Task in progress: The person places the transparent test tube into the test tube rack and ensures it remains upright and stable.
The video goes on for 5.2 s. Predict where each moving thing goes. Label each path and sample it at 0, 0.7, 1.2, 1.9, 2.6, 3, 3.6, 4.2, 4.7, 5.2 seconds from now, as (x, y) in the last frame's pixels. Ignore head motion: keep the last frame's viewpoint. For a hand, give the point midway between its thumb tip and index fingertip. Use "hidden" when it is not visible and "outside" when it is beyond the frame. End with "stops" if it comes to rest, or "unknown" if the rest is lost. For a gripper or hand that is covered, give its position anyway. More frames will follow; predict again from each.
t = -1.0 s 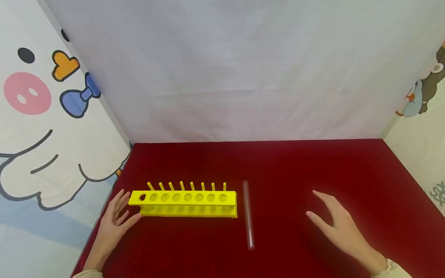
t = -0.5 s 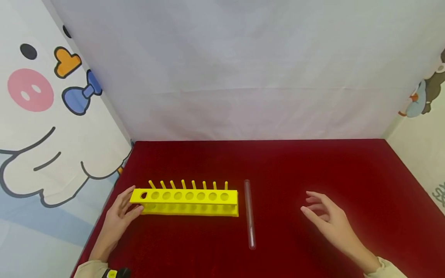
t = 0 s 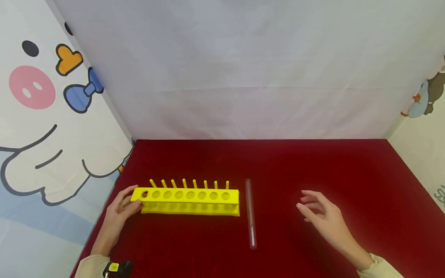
right hand: (292, 196) (281, 195) (272, 193) (262, 191) (254, 194) (248, 195) (244, 195) (245, 195) (247, 192) (248, 190)

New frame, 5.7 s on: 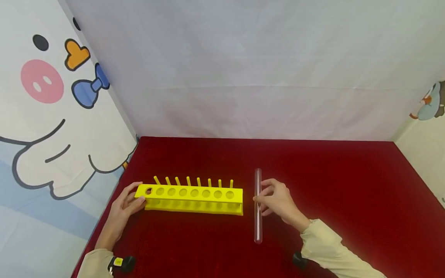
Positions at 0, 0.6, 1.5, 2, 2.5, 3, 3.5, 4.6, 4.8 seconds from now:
transparent test tube: (258, 206) (258, 205) (262, 196) (262, 195) (262, 194) (262, 192) (262, 191) (261, 185) (262, 184)

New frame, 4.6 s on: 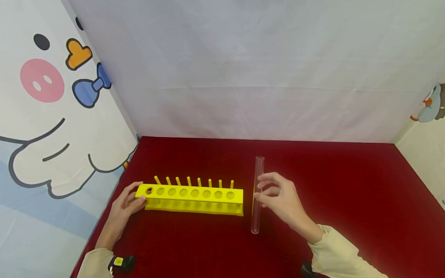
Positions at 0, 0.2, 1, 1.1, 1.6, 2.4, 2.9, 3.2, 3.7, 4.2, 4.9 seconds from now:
transparent test tube: (257, 195) (257, 194) (257, 192) (257, 191) (257, 188) (256, 185) (254, 182) (253, 180) (251, 179) (248, 177) (246, 175)
right hand: (251, 184) (251, 185) (251, 184) (251, 183) (251, 182) (250, 180) (249, 178) (247, 177) (245, 175) (243, 173) (241, 171)

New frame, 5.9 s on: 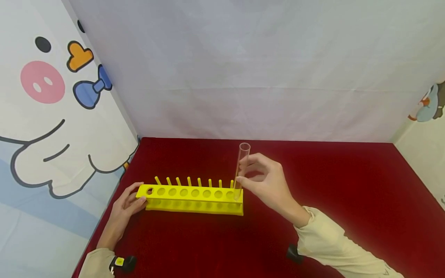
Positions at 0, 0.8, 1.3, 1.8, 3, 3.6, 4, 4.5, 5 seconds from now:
transparent test tube: (241, 173) (236, 172) (233, 174) (236, 171) (236, 176) (230, 184) (232, 181) stops
right hand: (235, 170) (231, 169) (229, 171) (231, 167) (231, 172) (226, 180) (228, 177) stops

